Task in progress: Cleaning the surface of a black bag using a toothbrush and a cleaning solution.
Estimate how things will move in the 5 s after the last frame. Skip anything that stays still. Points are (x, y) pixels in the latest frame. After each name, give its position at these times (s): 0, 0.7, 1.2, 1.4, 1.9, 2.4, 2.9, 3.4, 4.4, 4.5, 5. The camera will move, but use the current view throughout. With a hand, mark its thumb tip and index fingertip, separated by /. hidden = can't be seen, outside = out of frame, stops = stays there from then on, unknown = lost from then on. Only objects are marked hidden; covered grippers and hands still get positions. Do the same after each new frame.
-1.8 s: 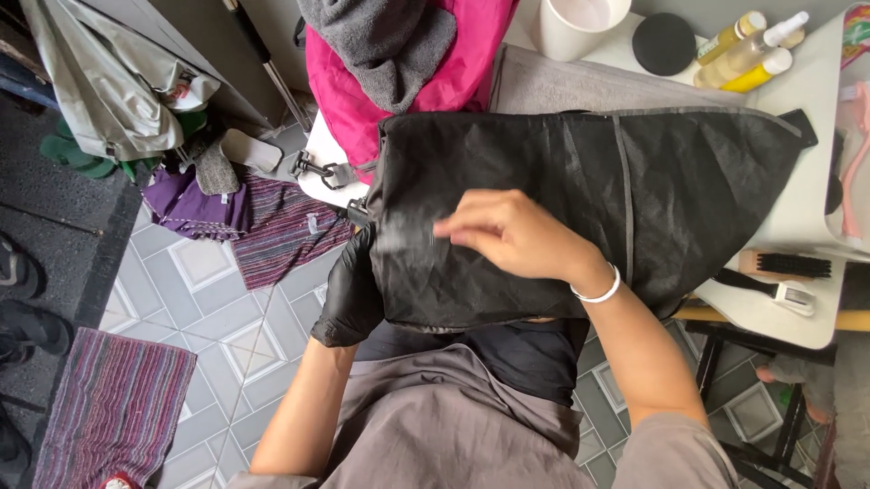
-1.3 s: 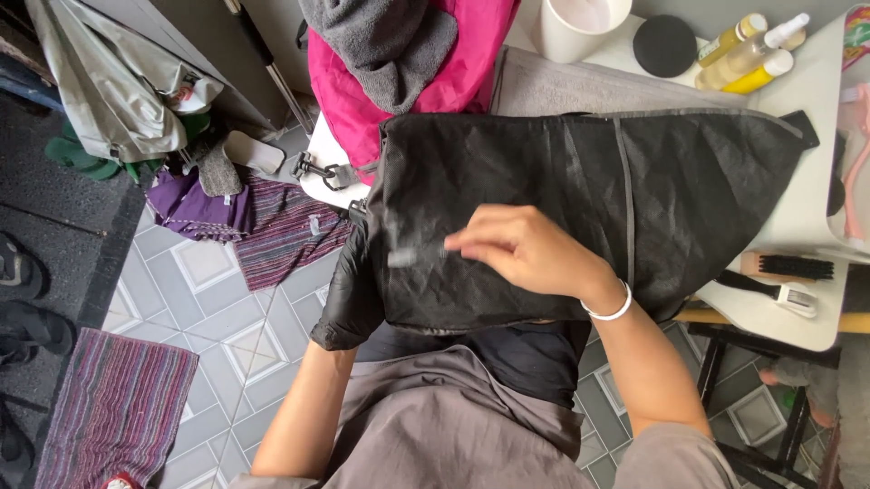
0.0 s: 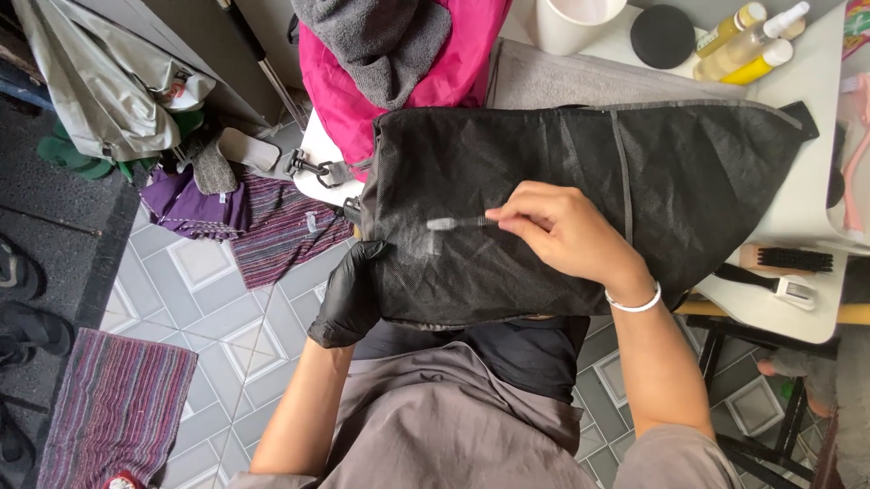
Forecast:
clear gray toothbrush: (477, 221) (484, 250) (486, 247) (484, 246) (468, 223) (453, 218) (434, 209) (627, 27) (621, 39) (600, 74) (458, 194)
left hand: (406, 235)/(418, 231) (399, 239)/(413, 233) (402, 241)/(408, 238) (395, 244)/(405, 242) (395, 245)/(405, 245) (395, 246)/(405, 247) (407, 230)/(417, 228) (387, 250)/(403, 242) (381, 230)/(386, 187) (377, 219)/(388, 184) (372, 189)/(393, 182)
right hand: (495, 229)/(490, 237) (507, 237)/(501, 249) (509, 230)/(502, 242) (503, 230)/(497, 236) (491, 216)/(482, 223) (476, 215)/(467, 222) (454, 220)/(444, 224) (629, 33)/(619, 33) (637, 42)/(617, 53) (617, 69)/(598, 79) (480, 198)/(469, 201)

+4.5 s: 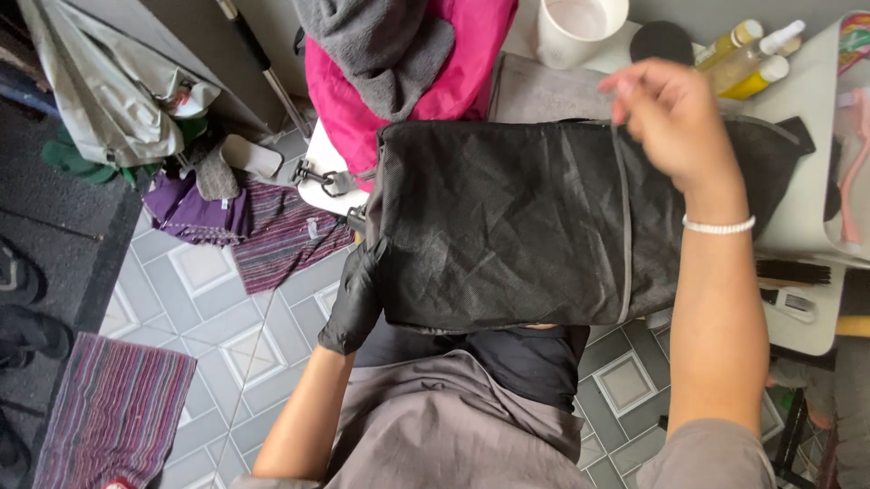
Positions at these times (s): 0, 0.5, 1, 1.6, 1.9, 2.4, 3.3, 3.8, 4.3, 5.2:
clear gray toothbrush: (602, 86) (460, 202) (450, 207) (454, 194) (455, 201) (456, 191) (452, 182) (439, 210) (439, 174) (444, 183)
left hand: (380, 227)/(391, 191) (375, 197)/(396, 190) (388, 178)/(404, 172) (380, 174)/(398, 170) (359, 184)/(378, 178) (354, 164)/(377, 159) (345, 174)/(374, 169) (374, 142)/(411, 143) (353, 138)/(409, 150) (376, 139)/(415, 148)
right hand: (619, 81)/(600, 90) (483, 206)/(471, 209) (473, 203)/(461, 202) (477, 203)/(463, 197) (477, 194)/(463, 190) (481, 191)/(465, 184) (475, 183)/(464, 188) (459, 192)/(452, 199) (453, 185)/(446, 192) (466, 193)/(460, 197)

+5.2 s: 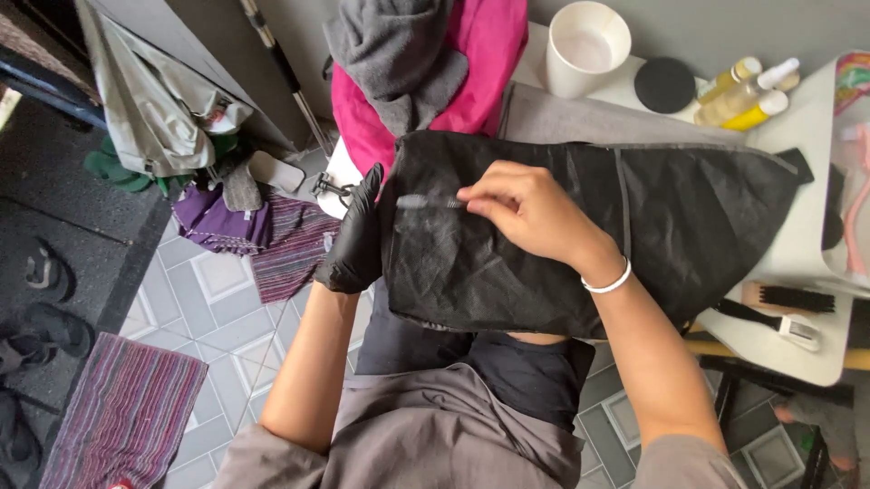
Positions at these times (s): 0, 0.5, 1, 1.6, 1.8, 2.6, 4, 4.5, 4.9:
clear gray toothbrush: (449, 202) (463, 220) (482, 207) (487, 205) (490, 211) (495, 221) (441, 209) (464, 248) (516, 180)
left hand: (389, 162)/(425, 172) (415, 163)/(431, 174) (394, 204)/(405, 209) (376, 215)/(386, 219) (379, 219)/(387, 221) (380, 225)/(386, 225) (371, 241)/(373, 235) (403, 207)/(401, 201) (415, 240)/(409, 223)
right hand: (469, 213)/(463, 216) (486, 216)/(480, 224) (498, 214)/(494, 218) (500, 214)/(496, 222) (506, 219)/(502, 227) (512, 221)/(510, 231) (458, 222)/(455, 232) (485, 241)/(478, 249) (526, 193)/(521, 181)

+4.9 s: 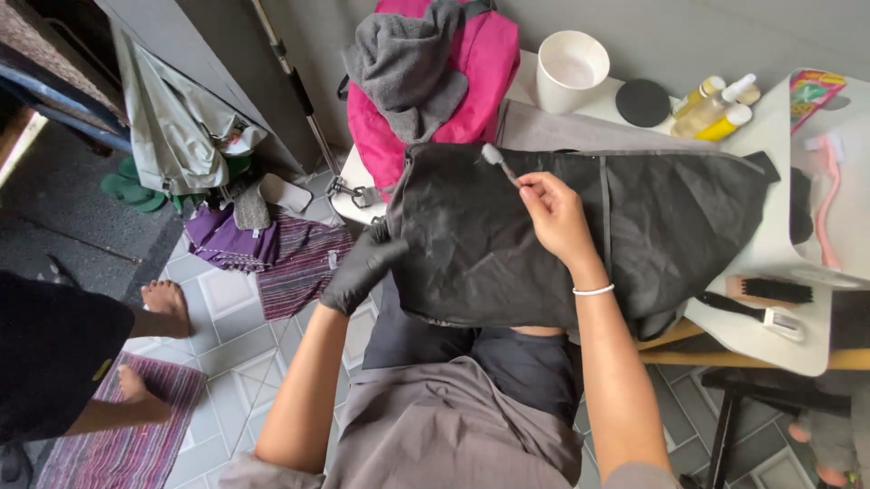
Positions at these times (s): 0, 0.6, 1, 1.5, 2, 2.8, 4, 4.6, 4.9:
clear gray toothbrush: (514, 178) (513, 156) (474, 136) (508, 68) (484, 91) (494, 99) (502, 93) (505, 90) (499, 95)
black bag with gray trim: (564, 240) (560, 238) (562, 241) (558, 192) (555, 190) (558, 214) (560, 206) (556, 202) (547, 213)
dark gray fluffy towel: (405, 75) (405, 75) (405, 75) (405, 75) (401, 47) (368, 33) outside (413, 56) (414, 76)
left hand: (422, 229)/(417, 217) (427, 275)/(427, 260) (431, 273)/(433, 247) (419, 199)/(397, 155) (414, 113)/(361, 43) (399, 54)/outside outside (432, 107)/(419, 40) (443, 129)/(440, 84)
right hand: (523, 189)/(518, 179) (518, 175)/(515, 173) (475, 161)/(489, 156) (500, 89)/(520, 89) (481, 102)/(494, 117) (484, 122)/(497, 116) (478, 116)/(502, 118) (501, 103)/(504, 110) (500, 104)/(503, 110)

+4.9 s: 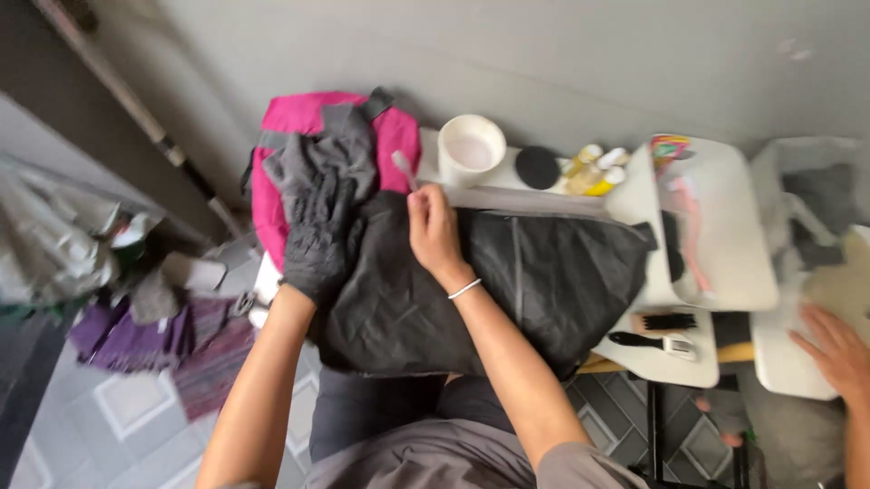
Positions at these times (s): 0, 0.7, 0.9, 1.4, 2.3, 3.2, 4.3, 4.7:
clear gray toothbrush: (412, 183) (508, 235) (513, 233) hidden hidden hidden (713, 423) hidden
black bag with gray trim: (476, 289) (470, 296) (475, 296) (477, 297) (488, 308) (541, 326) (578, 345) (699, 430)
light gray folded towel: (519, 202) (519, 202) (519, 202) (519, 202) (519, 202) (519, 202) (493, 239) (498, 257)
left hand: (362, 219)/(352, 178) (377, 217)/(369, 177) (368, 216)/(358, 178) (495, 265)/(512, 204) (551, 278)/(564, 252) (535, 303)/(571, 257) (505, 244)/(508, 237) (484, 328)/(478, 252)
right hand: (415, 193)/(418, 196) (504, 243)/(510, 247) (510, 245)/(515, 250) (571, 346)/(586, 351) (489, 374)/(497, 363) (573, 367)/(592, 353) (618, 427)/(667, 412) outside

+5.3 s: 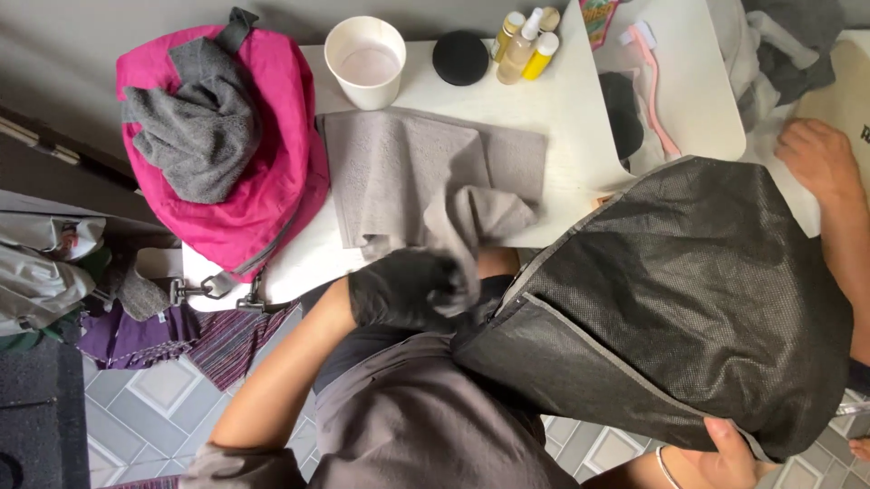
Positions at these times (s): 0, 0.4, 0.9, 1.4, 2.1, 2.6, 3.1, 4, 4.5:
black bag with gray trim: (659, 315) (665, 321) (665, 322) (670, 331) (659, 325) (649, 316) (636, 304) (607, 315) (610, 320)
left hand: (459, 326)/(455, 302) (370, 211)/(365, 222) (404, 217)/(392, 225) (481, 238)/(472, 226) (433, 250)/(416, 251) (397, 277)/(414, 258) (311, 151)/(300, 108) (524, 151)/(497, 166) (440, 166)/(455, 150)
right hand: (716, 408)/(743, 413) (722, 425)/(727, 436) (748, 433)/(750, 428) (730, 438)/(765, 430) (753, 143)/(763, 160) (765, 142)/(762, 154) (792, 130)/(783, 141) (786, 142)/(776, 148) (791, 135)/(785, 149)

